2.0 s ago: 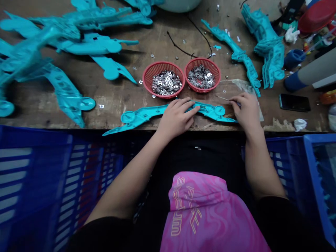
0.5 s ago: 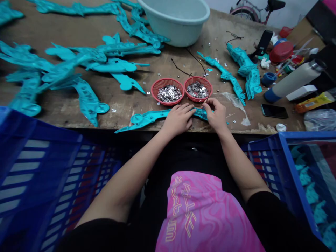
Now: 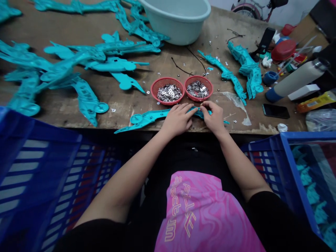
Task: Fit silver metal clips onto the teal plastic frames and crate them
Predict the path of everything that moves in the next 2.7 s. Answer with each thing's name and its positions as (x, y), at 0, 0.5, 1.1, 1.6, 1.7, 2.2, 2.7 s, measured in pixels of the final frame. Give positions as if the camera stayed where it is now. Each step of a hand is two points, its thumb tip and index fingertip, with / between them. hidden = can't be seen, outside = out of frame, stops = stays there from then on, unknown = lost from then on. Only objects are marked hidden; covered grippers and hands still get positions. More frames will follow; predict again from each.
teal plastic frame: (183, 112) (184, 111) (181, 118) (227, 70) (227, 71) (225, 71) (225, 74)
thin metal tool: (203, 106) (206, 105) (217, 110) stops
left hand: (191, 119)/(198, 108) (191, 119)/(198, 108) (189, 127)/(201, 120) (198, 128)/(199, 116) (197, 128)/(198, 117) (196, 127)/(197, 117) (195, 127)/(197, 114)
right hand: (201, 105)/(201, 106) (205, 106)/(202, 106) (204, 133)/(197, 117) (232, 79)/(236, 75) (232, 82)/(235, 78) (228, 83)/(233, 80) (229, 85)/(234, 82)

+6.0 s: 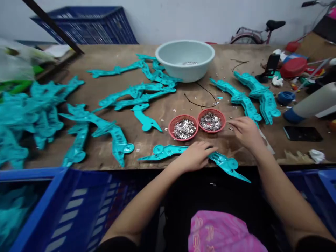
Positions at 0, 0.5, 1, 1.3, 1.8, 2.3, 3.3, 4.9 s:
teal plastic frame: (197, 152) (191, 150) (191, 150) (191, 150) (191, 150) (189, 149) (187, 149) (186, 148)
silver metal clip: hidden hidden (214, 127) (216, 131) (213, 136) hidden hidden hidden
silver metal clip: hidden hidden hidden (190, 126) (210, 138) hidden hidden hidden
left hand: (208, 159)/(220, 150) (185, 131)/(188, 130) (184, 128)/(186, 131) (189, 128)/(191, 130) (213, 137)/(215, 138) (200, 149)/(204, 148) (199, 147)/(200, 150) (198, 154)/(202, 145)
right hand: (231, 125)/(226, 122) (210, 120)/(211, 120) (215, 129)/(212, 128) (214, 131)/(217, 129) (213, 135)/(216, 134) (214, 148)/(213, 152) (213, 145)/(209, 147) (202, 147)/(203, 149)

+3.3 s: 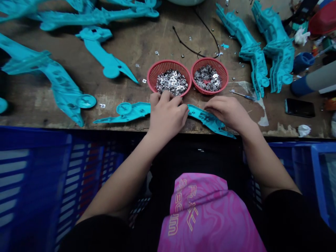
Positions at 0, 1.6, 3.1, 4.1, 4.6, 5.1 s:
teal plastic frame: (173, 111) (172, 111) (186, 114) (192, 119) stops
left hand: (189, 109)/(189, 114) (187, 119)/(192, 108) (203, 121)/(205, 117) (210, 125)/(210, 123) stops
right hand: (207, 109)/(201, 111) (193, 110)/(194, 113) (232, 100)/(230, 101) (216, 117)/(212, 116) (215, 114)/(211, 116) (216, 114)/(210, 115)

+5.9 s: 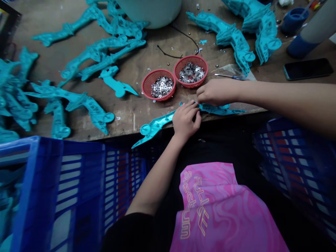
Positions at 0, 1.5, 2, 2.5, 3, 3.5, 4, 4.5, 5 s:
teal plastic frame: (187, 111) (186, 111) (186, 111) (184, 110) (185, 110) (185, 110) (185, 109) (185, 109) (173, 100)
thin metal tool: (229, 76) (229, 76) (223, 78) (217, 80) (207, 101) (205, 100) (201, 85) (199, 86) hidden
left hand: (198, 112)/(201, 111) (198, 112)/(202, 111) (199, 113)/(203, 105) (196, 113)/(197, 104) (197, 113)/(199, 100) (198, 112)/(198, 99) (197, 113)/(199, 106) (197, 113)/(200, 101) (185, 105)/(190, 94)

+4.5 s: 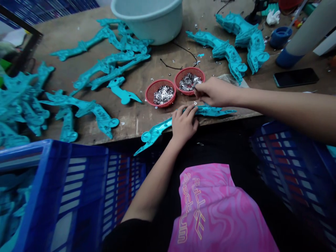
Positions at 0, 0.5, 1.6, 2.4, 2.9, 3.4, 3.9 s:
teal plastic frame: (185, 114) (173, 106) (221, 49) (224, 45) stops
teal plastic frame: (121, 71) (121, 71) (113, 67) (35, 14) (173, 93) (190, 118) (189, 119)
thin metal tool: (197, 94) hidden (208, 100) stops
left hand: (195, 118)/(198, 107) (183, 110)/(188, 101) (121, 74)/(107, 60) (79, 39)/(32, 10) (183, 139)/(188, 135) (185, 130)/(187, 121) (182, 130)/(185, 123)
right hand: (202, 98)/(198, 99) (198, 108)/(181, 88) (217, 52)/(222, 34) (192, 35)/(185, 36) (167, 93)/(185, 101) (192, 89)/(198, 89) (195, 104)/(198, 104)

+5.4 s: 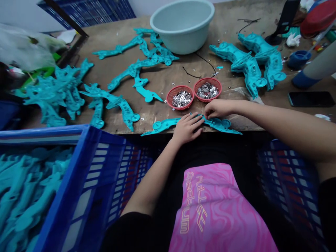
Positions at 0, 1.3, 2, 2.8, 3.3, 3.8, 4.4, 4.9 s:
thin metal tool: (223, 108) (223, 108) (223, 108) (223, 108) (223, 108) (223, 108) (224, 107) (215, 115)
silver metal clip: hidden hidden (207, 84) (211, 104) (209, 114) hidden hidden hidden
left hand: (201, 129)/(205, 120) (202, 127)/(204, 118) (201, 127)/(204, 118) (199, 128)/(204, 118) (200, 127)/(204, 118) (200, 127)/(204, 117) (201, 128)/(203, 116) (202, 127)/(204, 113)
right hand: (209, 117)/(206, 120) (205, 94)/(204, 96) (207, 90)/(205, 84) (210, 109)/(210, 101) (213, 115)/(207, 113) (210, 114)/(206, 114) (230, 107)/(227, 106) (216, 117)/(213, 116)

